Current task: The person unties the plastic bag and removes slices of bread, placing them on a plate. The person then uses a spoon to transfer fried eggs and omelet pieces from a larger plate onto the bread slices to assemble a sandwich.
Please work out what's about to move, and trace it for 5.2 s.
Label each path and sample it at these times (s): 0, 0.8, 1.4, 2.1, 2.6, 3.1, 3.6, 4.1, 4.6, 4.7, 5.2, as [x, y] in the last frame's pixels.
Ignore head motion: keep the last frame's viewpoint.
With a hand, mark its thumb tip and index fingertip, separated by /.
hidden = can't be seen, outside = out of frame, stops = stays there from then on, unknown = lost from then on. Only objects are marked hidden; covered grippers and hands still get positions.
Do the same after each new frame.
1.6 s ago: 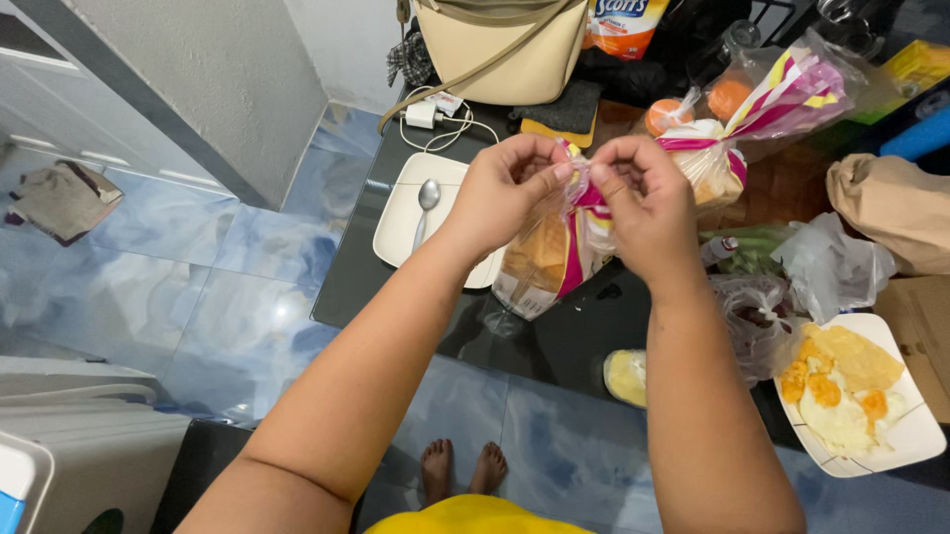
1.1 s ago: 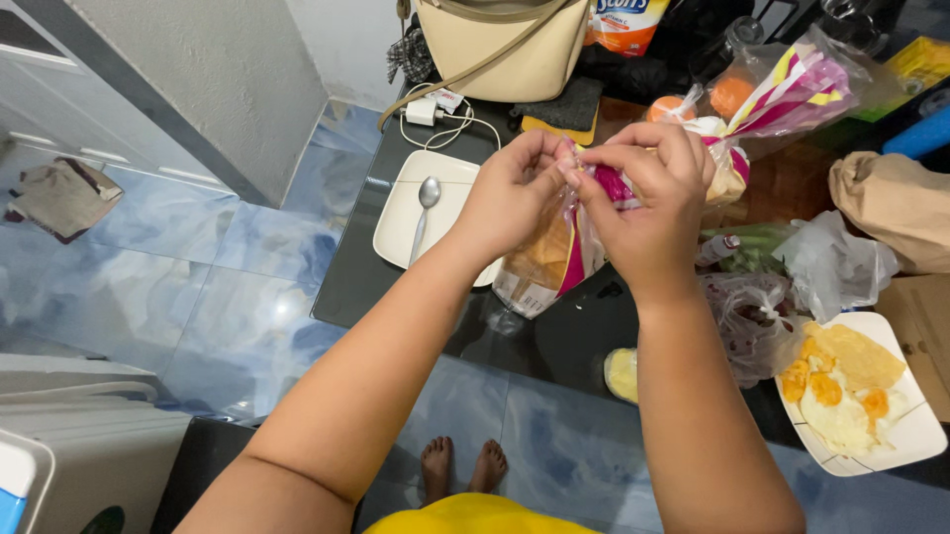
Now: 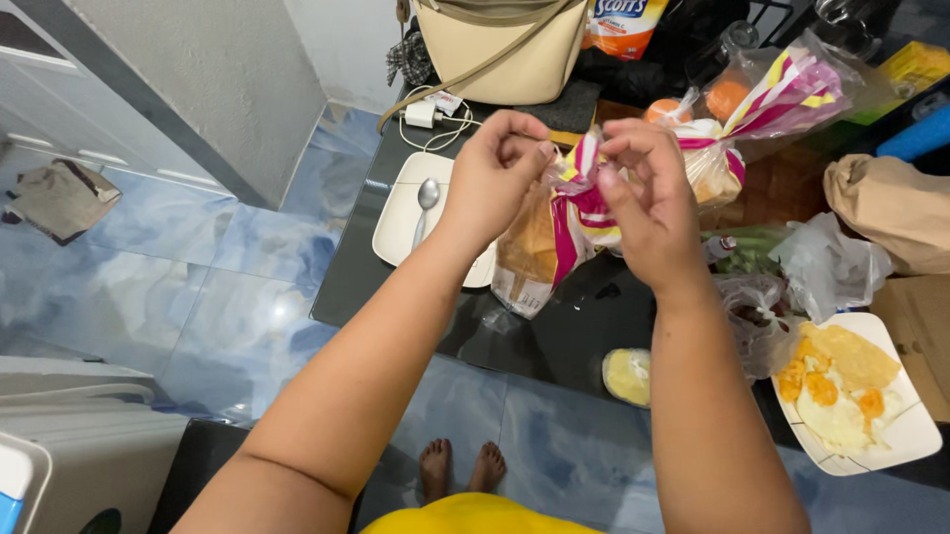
nearly empty pink and white bread bag: [552, 230] [561, 212] [569, 198] [554, 233] [592, 227] [611, 212] [610, 212] [617, 217] [619, 213] [618, 212] [600, 217]
left hand: [547, 153]/[541, 139] [539, 148]/[567, 121] [518, 149]/[545, 109] [539, 192]/[590, 94] [573, 160]/[629, 62] [561, 285]/[525, 143] [553, 289]/[531, 175] [571, 295]/[530, 171] [584, 279]/[530, 171] [587, 277]/[532, 173] [572, 268]/[519, 166]
right hand: [601, 171]/[609, 150] [616, 106]/[617, 104] [650, 189]/[627, 108] [573, 191]/[561, 179] [622, 189]/[601, 173] [572, 196]/[562, 205] [594, 184]/[587, 194] [600, 196]/[590, 196] [612, 199]/[610, 197] [611, 198]/[609, 196] [593, 203]/[591, 201]

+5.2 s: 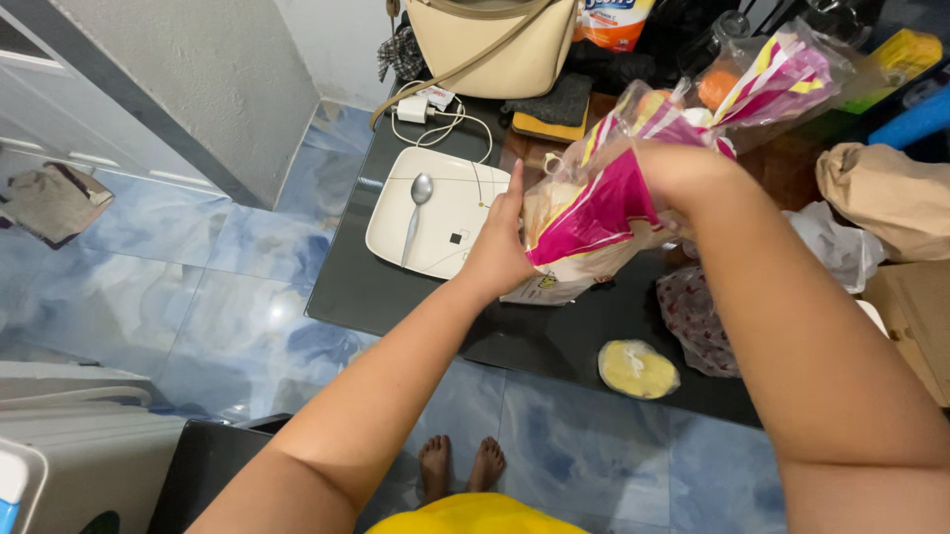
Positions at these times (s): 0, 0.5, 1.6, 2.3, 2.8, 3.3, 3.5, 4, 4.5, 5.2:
nearly empty pink and white bread bag: [594, 211] [586, 186] [568, 256] [541, 287] [604, 284] [588, 283] stops
slice of white bread: hidden [605, 119] [491, 181] [492, 213] [482, 228] [477, 245] [477, 242] [477, 242] [469, 247] [461, 256]
slice of white bread: hidden hidden [496, 190] [491, 218] [482, 232] [478, 249] [478, 246] [477, 246] [469, 251] [460, 259]
left hand: [566, 261]/[512, 160] [578, 283]/[523, 149] [528, 225]/[546, 222] [540, 345]/[542, 337] [562, 343]/[502, 289] [428, 278]/[416, 261] [431, 298]/[425, 262] [469, 311]/[459, 269] [418, 269]/[388, 232] [432, 278]/[407, 232]
right hand: [586, 196]/[584, 195] [605, 118]/[605, 95] [524, 162]/[515, 156] [519, 204]/[516, 202] [500, 222]/[505, 211] [493, 240]/[506, 222] [494, 239]/[510, 219] [495, 240]/[511, 220] [486, 244]/[497, 224] [485, 256]/[499, 230]

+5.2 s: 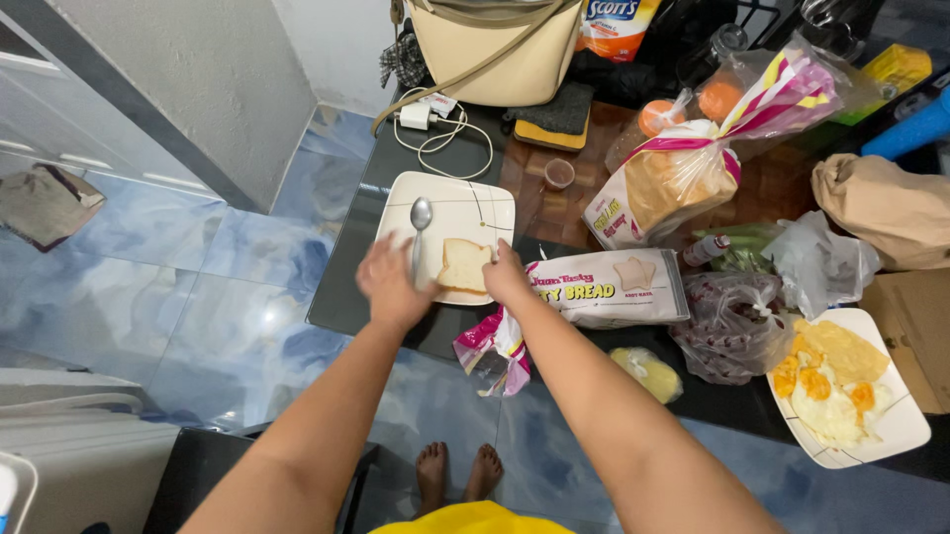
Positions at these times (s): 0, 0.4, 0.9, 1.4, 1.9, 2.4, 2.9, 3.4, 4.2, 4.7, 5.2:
slice of white bread: [465, 266] [480, 268] [473, 257] [475, 214] stops
slice of white bread: [465, 270] [480, 282] [473, 281] [467, 270] stops
metal spoon: [419, 230] [419, 230] [419, 230] [419, 230] [419, 230] [422, 234] [501, 225] [883, 453] hidden hidden [891, 377]
square white plate of eggs: [846, 387] [846, 387] [846, 387] [846, 387] [846, 387] [846, 387] [846, 387] [846, 387] [848, 386] [892, 416] [730, 307]
sunny-side-up fried egg: [822, 398] [822, 398] [822, 398] [822, 398] [822, 398] [822, 398] [822, 398] [822, 398] [822, 398] [895, 435] [734, 351]
yellow omelet: [840, 352] [840, 352] [840, 352] [840, 352] [840, 352] [840, 352] [840, 352] [840, 352] [844, 353] [891, 370] [684, 274]
left hand: [435, 289]/[411, 241] [465, 309]/[488, 237] [466, 282]/[472, 240] [463, 213]/[468, 208] [460, 242]/[466, 236] [415, 275]/[404, 270] [475, 276]/[478, 284] [491, 325]/[491, 319] [464, 326]/[465, 326] [479, 287]/[483, 287] [569, 277]/[583, 267]
right hand: [488, 264]/[502, 238] [493, 283]/[508, 247] [490, 284]/[498, 249] [478, 311]/[475, 275] [474, 321]/[468, 283] [479, 286]/[476, 262] [483, 262]/[473, 261] [859, 443]/[862, 431] [824, 439]/[801, 438] [884, 470]/[876, 474] [814, 410]/[813, 409]

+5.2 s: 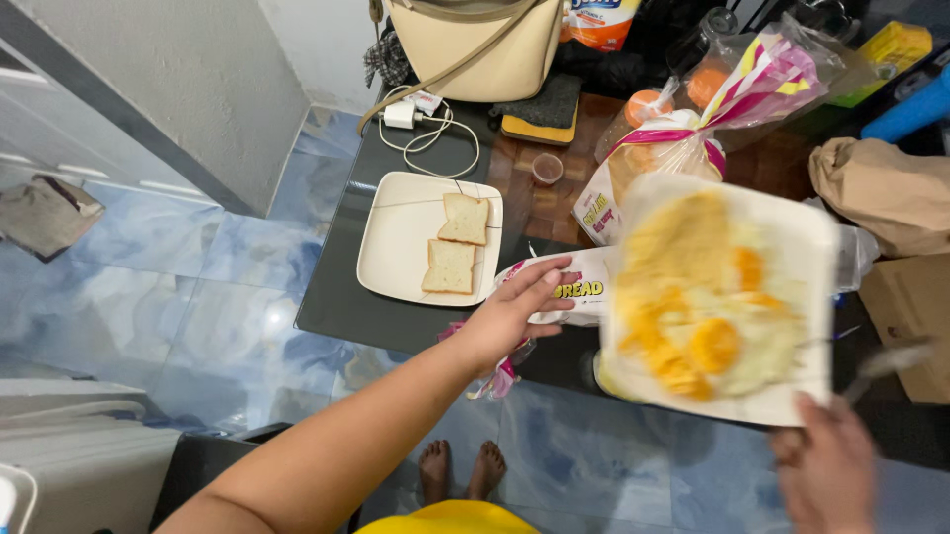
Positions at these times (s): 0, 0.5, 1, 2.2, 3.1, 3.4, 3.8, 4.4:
tied full bag of bread: [665, 151] [665, 151] [665, 151] [711, 160] [720, 174] stops
metal spoon: [879, 368] [736, 328] [667, 237] hidden [811, 168] [628, 187] [640, 183] [598, 153]
square white plate of eggs: [718, 300] [587, 288] [525, 280] [459, 241] [456, 234] [464, 219] [489, 217] [482, 249]
sunny-side-up fried egg: [723, 344] [598, 334] [535, 323] [478, 278] [476, 270] [488, 253] [527, 235] [531, 246]
yellow omelet: [671, 267] [538, 260] [474, 250] [408, 219] [404, 215] [411, 206] [438, 223] [451, 278]
left hand: [548, 275]/[565, 264] [477, 269]/[529, 279] [410, 259]/[458, 261] [340, 245]/[395, 236] [342, 242]/[396, 234] [357, 241]/[408, 229] [363, 241]/[440, 230] [385, 204]/[426, 221]
right hand: [806, 402]/[806, 400] [689, 368]/[684, 364] [649, 281]/[663, 261] [775, 175]/[758, 166] [741, 186]/[743, 184] [615, 225]/[587, 233] [604, 216]/[599, 202] [588, 190]/[573, 184]

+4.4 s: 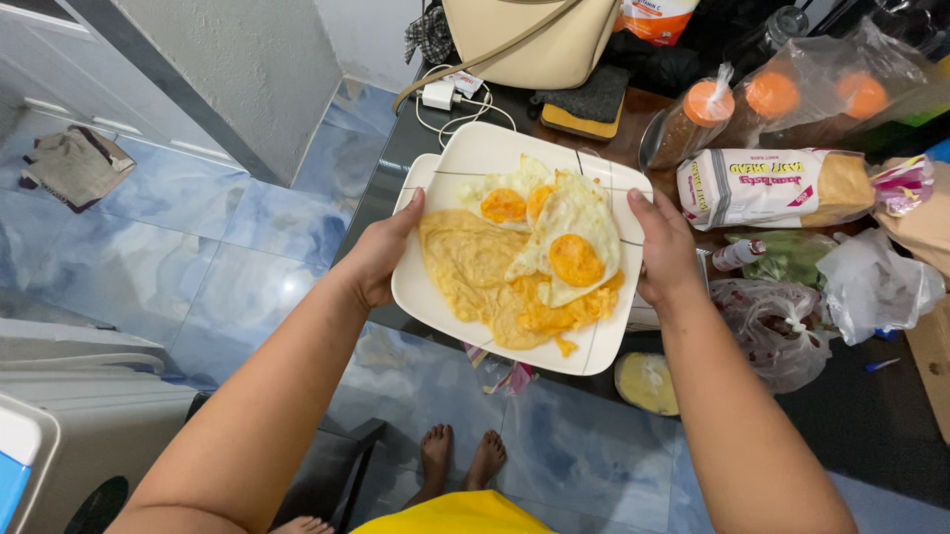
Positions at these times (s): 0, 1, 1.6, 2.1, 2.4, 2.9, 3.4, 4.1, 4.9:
metal spoon: [649, 156] [591, 237] [560, 226] [533, 221] [507, 221] [505, 221] [482, 204] [492, 205] [501, 225]
square white plate of eggs: [520, 248] [473, 197] [460, 194] [456, 188] [447, 189] [432, 190] [429, 192] stops
sunny-side-up fried egg: [572, 249] [519, 191] [503, 189] [490, 170] [472, 170] [454, 173] [440, 173] stops
yellow omelet: [482, 274] [445, 235] [434, 232] [430, 224] [419, 225] [406, 228] stops
left hand: [420, 191]/[459, 212] [373, 175]/[410, 183] [360, 169]/[398, 176] [354, 164]/[396, 172] [344, 163]/[387, 173] [330, 170]/[372, 177] [326, 175]/[369, 180] [318, 174]/[362, 178] [323, 181]/[366, 185]
right hand: [635, 195]/[618, 186] [612, 277]/[612, 248] [573, 258]/[574, 229] [543, 258]/[540, 224] [517, 261]/[515, 222] [517, 260]/[513, 226] [488, 236]/[486, 202] [512, 235]/[509, 221] [520, 245]/[523, 233]

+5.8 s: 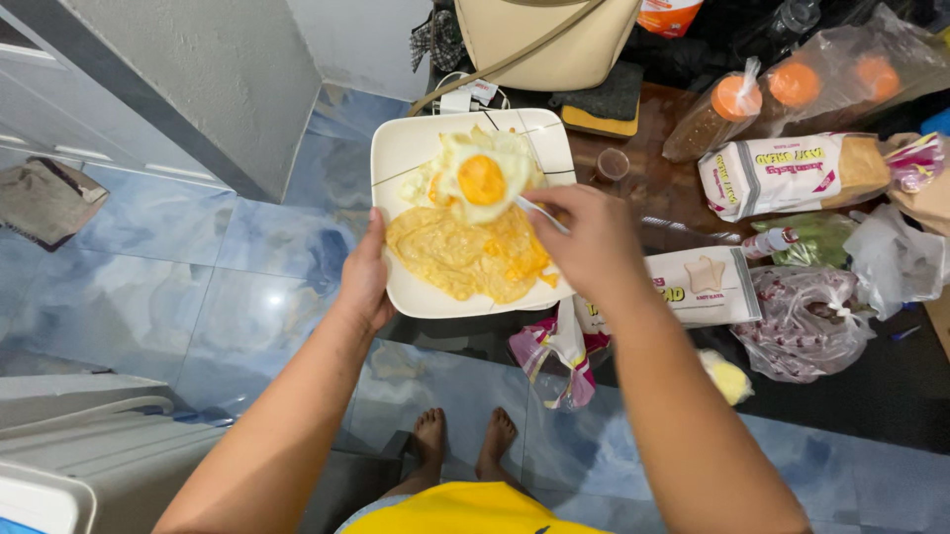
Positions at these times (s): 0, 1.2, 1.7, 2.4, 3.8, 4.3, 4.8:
metal spoon: [534, 209] [562, 205] [548, 217] [531, 206] [532, 213] [535, 237] [527, 239]
square white plate of eggs: [473, 212] [466, 199] [465, 199] [457, 193] [467, 201] [454, 187] [454, 191]
sunny-side-up fried egg: [482, 178] [429, 178] [430, 177] [424, 172] [436, 177] [417, 163] [418, 169]
yellow omelet: [460, 252] [471, 236] [471, 236] [464, 233] [478, 241] [462, 226] [462, 229]
left hand: [376, 212]/[416, 210] [363, 204]/[401, 199] [361, 201]/[398, 198] [358, 198]/[397, 192] [367, 197]/[405, 191] [351, 189]/[388, 184] [350, 194]/[387, 189]
right hand: [530, 215]/[531, 193] [589, 232]/[588, 214] [572, 245]/[570, 230] [557, 248]/[550, 228] [563, 258]/[551, 234] [582, 283]/[566, 256] [566, 287]/[551, 259]

